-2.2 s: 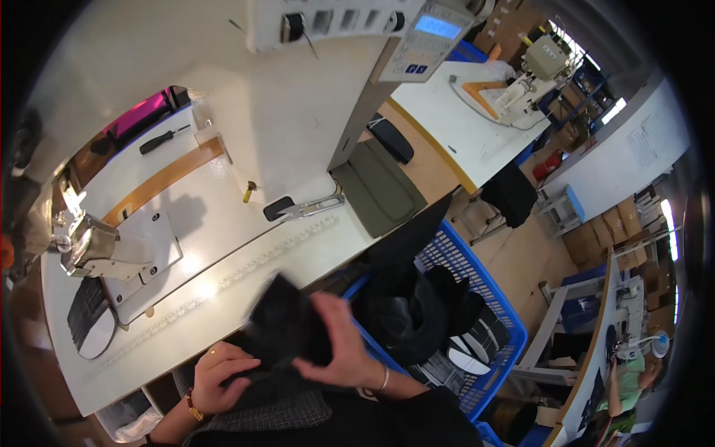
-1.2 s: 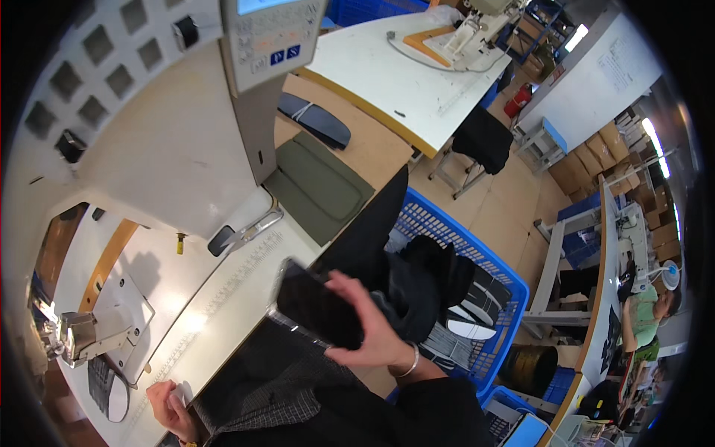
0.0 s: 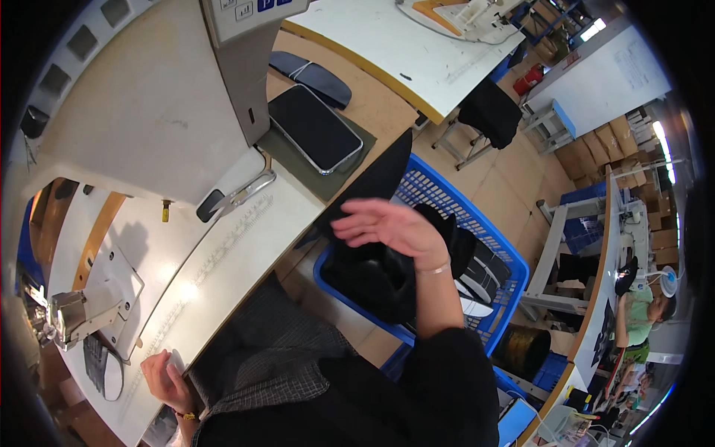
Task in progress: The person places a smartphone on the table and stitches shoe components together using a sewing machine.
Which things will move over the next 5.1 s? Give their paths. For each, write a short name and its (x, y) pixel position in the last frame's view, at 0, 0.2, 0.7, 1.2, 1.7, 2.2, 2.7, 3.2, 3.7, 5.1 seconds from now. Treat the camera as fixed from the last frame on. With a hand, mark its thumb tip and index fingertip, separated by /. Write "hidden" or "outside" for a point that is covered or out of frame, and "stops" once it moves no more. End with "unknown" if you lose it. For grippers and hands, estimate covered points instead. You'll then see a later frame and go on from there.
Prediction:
black mesh shoe upper: hidden hidden (388, 256) (460, 174) (107, 362) (87, 318) (96, 304) (93, 317) stops
curved black shoe panel with white backing: (113, 377) (113, 377) (113, 377) (113, 377) (102, 376) (66, 413) (62, 354) (48, 382) (53, 385) (59, 385)
left hand: (168, 364)/(164, 354) (169, 364)/(166, 354) (154, 368)/(135, 355) (140, 363)/(102, 344) (120, 347)/(103, 331) (82, 388)/(55, 370) (64, 350)/(51, 336) (92, 346)/(78, 329) (94, 346)/(78, 336) (100, 344)/(83, 340)
right hand: (380, 206)/(367, 187) (431, 172)/(446, 158) (397, 218)/(403, 208) (468, 191)/(473, 176) (105, 350)/(90, 352) (107, 329)/(90, 332) (107, 328)/(90, 334) (112, 321)/(97, 328) (120, 327)/(104, 331) (126, 326)/(109, 329)

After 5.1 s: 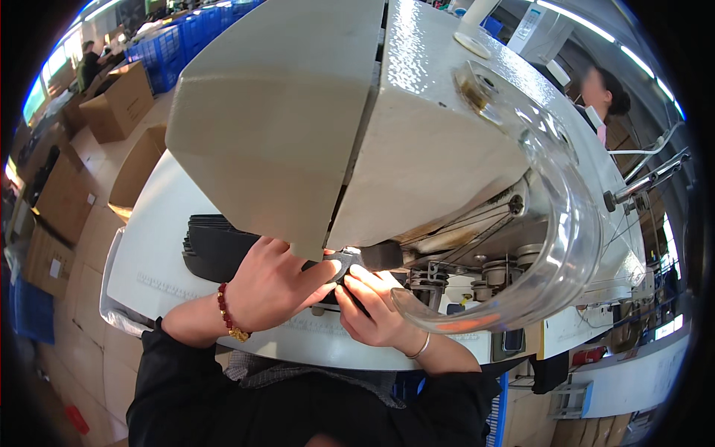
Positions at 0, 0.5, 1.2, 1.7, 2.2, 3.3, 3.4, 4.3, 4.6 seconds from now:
black mesh shoe upper: (351, 275) (353, 274) (363, 280) (369, 274) (368, 275) (369, 277) (369, 275) (364, 274) (372, 279)
curved black shoe panel with white backing: (248, 250) (248, 247) (256, 252) (255, 245) (260, 237) (264, 237) (262, 235) (238, 252) (234, 254)
left hand: (318, 287)/(323, 271) (322, 285)/(323, 271) (332, 278)/(332, 260) (335, 263)/(340, 250) (348, 262)/(345, 247) (344, 261)/(346, 241) (346, 268)/(349, 241) (342, 235)/(335, 226) (325, 252)/(327, 239)
right hand: (347, 304)/(339, 290) (349, 308)/(341, 292) (392, 270)/(397, 258) (372, 306)/(367, 293) (324, 333)/(320, 326) (304, 335)/(314, 341) (336, 327)/(346, 338) (274, 317)/(276, 306) (271, 333)/(276, 320)

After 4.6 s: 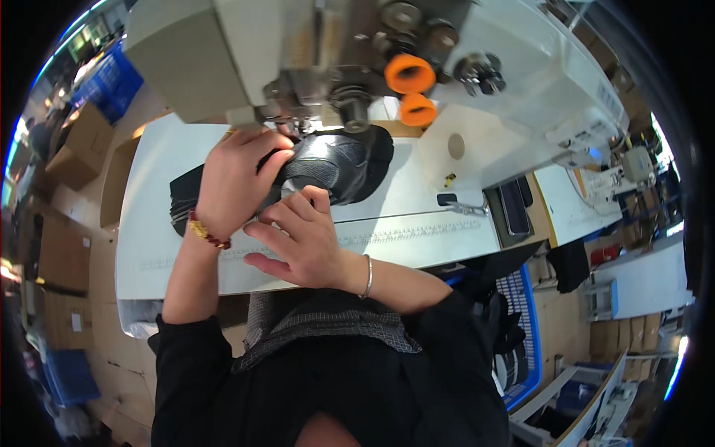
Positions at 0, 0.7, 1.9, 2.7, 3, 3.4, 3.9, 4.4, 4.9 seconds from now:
black mesh shoe upper: (335, 168) (296, 181) (305, 180) (297, 178) (295, 179) (301, 181) (313, 179) (323, 193) (334, 192)
curved black shoe panel with white backing: (203, 184) (247, 175) (248, 192) (253, 178) (260, 170) (263, 171) (271, 174) (298, 187) (301, 182)
left hand: (285, 156)/(283, 145) (254, 185)/(281, 162) (252, 186)/(287, 163) (258, 196)/(284, 175) (257, 201)/(282, 180) (261, 200)/(287, 172) (283, 203)/(296, 165) (300, 202)/(303, 164) (311, 190)/(306, 166)
right hand: (257, 253)/(255, 233) (331, 188)/(314, 173) (322, 179)/(309, 163) (329, 185)/(316, 172) (329, 188)/(314, 176) (334, 181)/(317, 170) (334, 195)/(321, 178) (313, 211)/(310, 217) (329, 186)/(332, 208)

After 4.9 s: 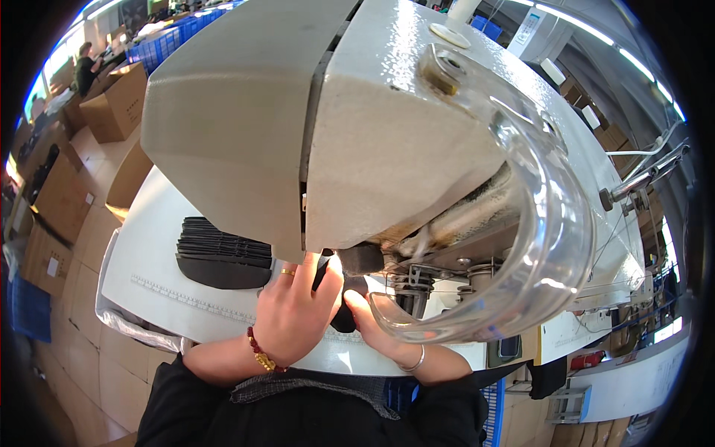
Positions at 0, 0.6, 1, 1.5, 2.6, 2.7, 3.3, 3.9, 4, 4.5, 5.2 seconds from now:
black mesh shoe upper: (351, 297) (345, 285) (341, 289) (347, 282) (342, 296) (341, 295) (336, 292) (346, 284) (347, 282) (341, 285) (340, 284)
curved black shoe panel with white backing: (321, 277) (296, 303) (292, 311) (300, 319) (302, 311) (302, 311) (300, 304) (305, 290) (307, 291) (305, 292) (313, 283)
left hand: (329, 288)/(332, 266) (265, 282)/(309, 269) (293, 308)/(314, 299) (301, 306)/(313, 297) (315, 274)/(317, 266) (316, 272)/(318, 264) (311, 278)/(325, 263) (302, 282)/(306, 277) (303, 281)/(306, 278) (301, 274)/(308, 271) (308, 260)/(317, 251)
right hand: (348, 291)/(343, 308) (332, 297)/(326, 290) (328, 304)/(325, 304) (320, 314)/(328, 327) (339, 301)/(332, 308) (340, 301)/(332, 307) (338, 307)/(333, 306) (346, 290)/(336, 293) (347, 296)/(333, 298) (338, 304)/(328, 284) (360, 283)/(340, 267)

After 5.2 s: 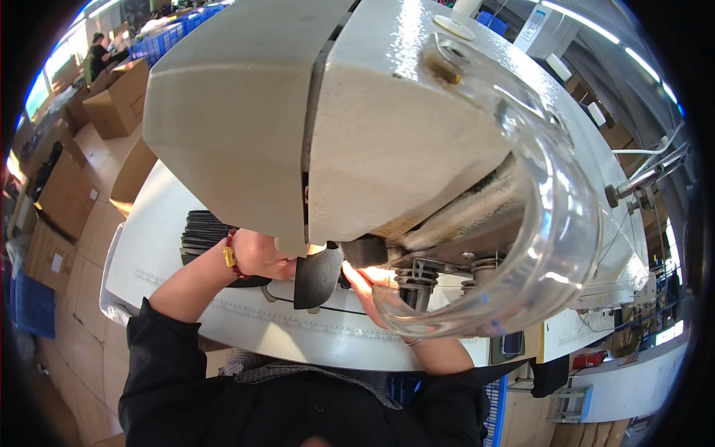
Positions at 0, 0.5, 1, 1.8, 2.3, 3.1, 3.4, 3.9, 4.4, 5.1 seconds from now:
black mesh shoe upper: (344, 277) (345, 272) (350, 273) (341, 302) (336, 295) (349, 291) (355, 289) (348, 279) (342, 261) (336, 244)
curved black shoe panel with white backing: (317, 276) (319, 272) (324, 272) (327, 269) (327, 261) (330, 255) (331, 253) (334, 254) hidden hidden
left hand: (313, 253)/(322, 244) (316, 264)/(321, 239) (305, 286)/(311, 258) (304, 286)/(305, 270) (307, 278)/(305, 261) (315, 253)/(316, 242) (313, 257)/(312, 245) (321, 253)/(310, 222) (327, 252)/(329, 228) (327, 244)/(328, 216)
right hand: (364, 277)/(344, 261) (376, 270)/(362, 258) (356, 292)/(357, 273) (334, 316)/(379, 308) (353, 283)/(350, 254) (380, 300)/(370, 275) (388, 295)/(379, 273) (344, 297)/(353, 283) (372, 279)/(358, 271) (365, 282)/(363, 268)

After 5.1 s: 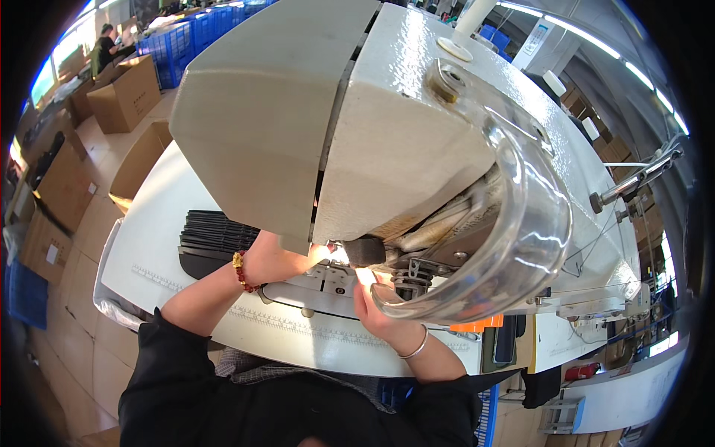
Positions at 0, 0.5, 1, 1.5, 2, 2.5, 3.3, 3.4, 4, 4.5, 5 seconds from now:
black mesh shoe upper: (334, 248) (278, 176) (240, 123) (205, 152) (177, 168) stops
curved black shoe panel with white backing: hidden hidden (223, 149) (207, 174) (181, 182) stops
black mesh shoe upper: hidden hidden hidden hidden (440, 402) (491, 392) (347, 271) (345, 272) (342, 274) (347, 288) (338, 284)
curved black shoe panel: hidden hidden (225, 270) (225, 270) (217, 271) (230, 281) (229, 237) (230, 240) (237, 244) stops
left hand: (324, 249)/(326, 221) (304, 224)/(306, 207) (217, 161)/(206, 141) (204, 175)/(205, 157) (260, 289)/(271, 266) (270, 299)/(281, 279) (305, 286)/(315, 271) (307, 289)/(316, 273) (313, 288)/(324, 272) (317, 288)/(327, 268) (323, 285)/(332, 264)
right hand: (360, 288)/(358, 273) (371, 281)/(356, 258) (484, 331)/(480, 315) (471, 410)/(473, 408) (462, 399)/(469, 401) (513, 382)/(522, 376) (332, 300)/(330, 295) (332, 300)/(331, 296) (330, 301)/(332, 294) (424, 269)/(396, 259) (350, 302)/(355, 278)

